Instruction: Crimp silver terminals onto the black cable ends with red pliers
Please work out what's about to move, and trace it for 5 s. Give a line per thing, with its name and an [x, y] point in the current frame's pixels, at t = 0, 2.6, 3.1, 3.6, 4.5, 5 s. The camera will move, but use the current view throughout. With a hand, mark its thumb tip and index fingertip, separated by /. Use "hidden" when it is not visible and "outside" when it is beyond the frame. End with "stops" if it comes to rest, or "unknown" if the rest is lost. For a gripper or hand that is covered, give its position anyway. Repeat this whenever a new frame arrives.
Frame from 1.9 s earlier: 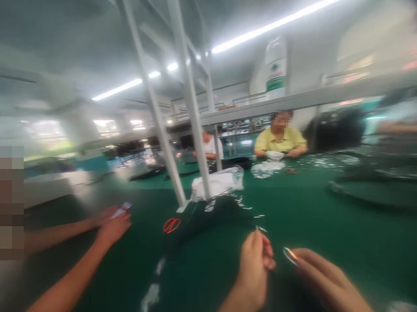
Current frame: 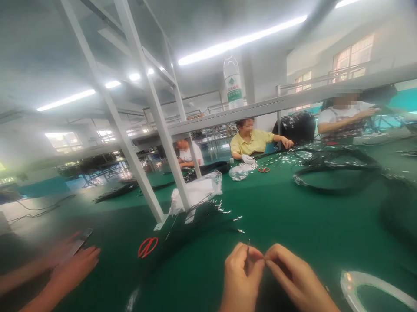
black cable with silver tips: [248, 257] hidden hidden [249, 255] [252, 257] [260, 258]
left hand: [259, 260]/[262, 265] [250, 243]/[255, 257] [244, 247]/[249, 251] [246, 244]/[253, 250] [251, 243]/[255, 249] [262, 250]/[264, 256]

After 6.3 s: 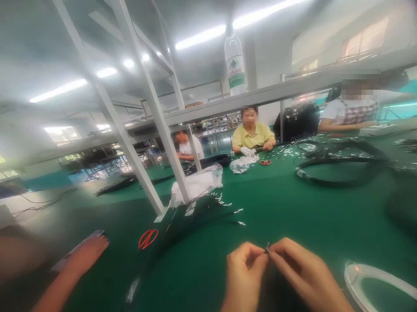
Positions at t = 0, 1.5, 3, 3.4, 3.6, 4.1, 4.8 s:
left hand: [268, 254]/[269, 264] [257, 255]/[258, 247] [266, 251]/[265, 250] [268, 248]/[264, 250] [266, 247]/[263, 250] [264, 249]/[262, 250] [266, 247]/[265, 255]

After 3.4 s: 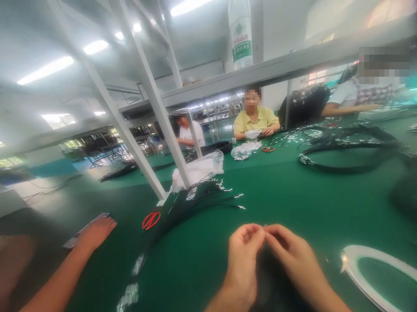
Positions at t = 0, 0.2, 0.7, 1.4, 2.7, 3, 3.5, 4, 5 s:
black cable with silver tips: [265, 242] [264, 242] [262, 237] [262, 237] [267, 238] [270, 241] [262, 251] [281, 253] hidden
black cable with silver tips: hidden hidden hidden hidden hidden hidden [292, 257] [292, 257] [300, 262]
narrow white tape strip: hidden hidden [276, 250] hidden [282, 251] [288, 258] [310, 210] [316, 206] [313, 207]
left hand: [267, 230]/[263, 231] [265, 229]/[262, 232] [263, 231]/[260, 232] [265, 229]/[263, 236] [265, 225]/[268, 244] [272, 231]/[271, 251] [263, 224]/[270, 237] [282, 268]/[275, 267] [294, 278]/[296, 282]
right hand: [265, 233]/[263, 240] [264, 232]/[262, 241] [265, 228]/[263, 234] [266, 227]/[263, 233] [269, 228]/[268, 239] [270, 232]/[272, 242] [310, 202]/[308, 209] [317, 198]/[314, 204] [312, 198]/[314, 207]

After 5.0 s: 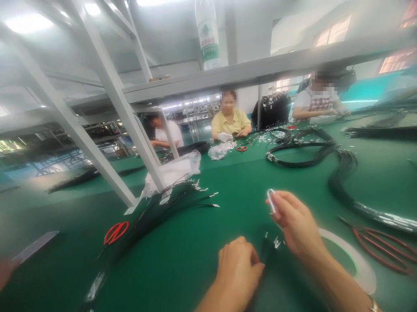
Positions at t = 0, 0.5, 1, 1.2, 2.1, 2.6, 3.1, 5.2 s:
black cable with silver tips: [263, 252] [228, 223] [235, 234] [232, 243] [232, 241] [233, 240] [233, 238] [234, 230]
narrow white tape strip: [271, 200] [251, 216] [247, 251] [245, 261] [246, 259] [245, 258] [245, 260] hidden
left hand: [259, 268]/[260, 272] [233, 230]/[230, 234] [235, 236]/[230, 232] [226, 222]/[229, 231] [218, 218]/[232, 224] [224, 220]/[234, 222] [234, 229]/[238, 235] [232, 236]/[234, 235]
right hand: [270, 192]/[272, 200] [248, 209]/[247, 210] [230, 231]/[237, 246] [224, 242]/[238, 252] [230, 238]/[234, 251] [231, 234]/[234, 248] [232, 237]/[233, 246] unknown

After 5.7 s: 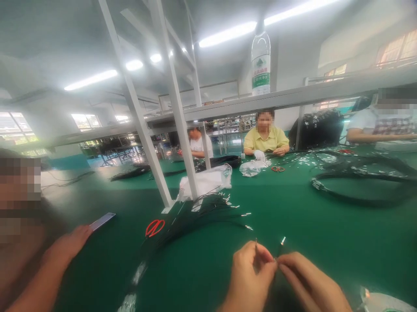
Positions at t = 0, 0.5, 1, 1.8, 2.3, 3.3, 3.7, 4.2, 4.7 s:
black cable with silver tips: [277, 262] [281, 266] [280, 267] [282, 271] [283, 273] [283, 260] [279, 261] [274, 260] [276, 263]
left hand: [269, 264]/[271, 266] [271, 249]/[279, 258] [281, 260]/[287, 286] [282, 266]/[282, 293] [282, 267]/[290, 296] [274, 264]/[285, 254] [276, 254]/[280, 257] [280, 255]/[274, 254] [279, 252]/[274, 264]
right hand: [283, 268]/[277, 269] [289, 260]/[284, 261] [287, 263]/[281, 270] [286, 265]/[283, 275] [286, 265]/[285, 275] [281, 252]/[281, 266] [280, 253]/[279, 265] [281, 254]/[276, 259] [279, 252]/[276, 263]

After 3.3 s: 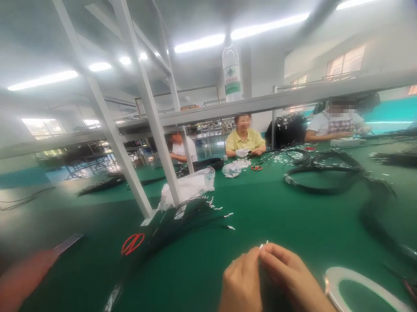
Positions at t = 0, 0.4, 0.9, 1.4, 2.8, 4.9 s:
black cable with silver tips: [263, 257] [258, 258] [254, 258] [256, 261] [259, 263] [266, 267]
narrow white tape strip: [262, 247] [259, 249] [258, 249] [257, 250] [257, 251] [284, 232]
left hand: [253, 263]/[263, 251] [254, 252]/[258, 255] [258, 253]/[254, 252] [256, 250]/[253, 263] [251, 249]/[257, 271] outside
right hand: [258, 249]/[260, 263] [257, 251]/[258, 263] [258, 251]/[255, 257] [257, 250]/[255, 261] [260, 251]/[258, 263] [283, 233]/[284, 241]

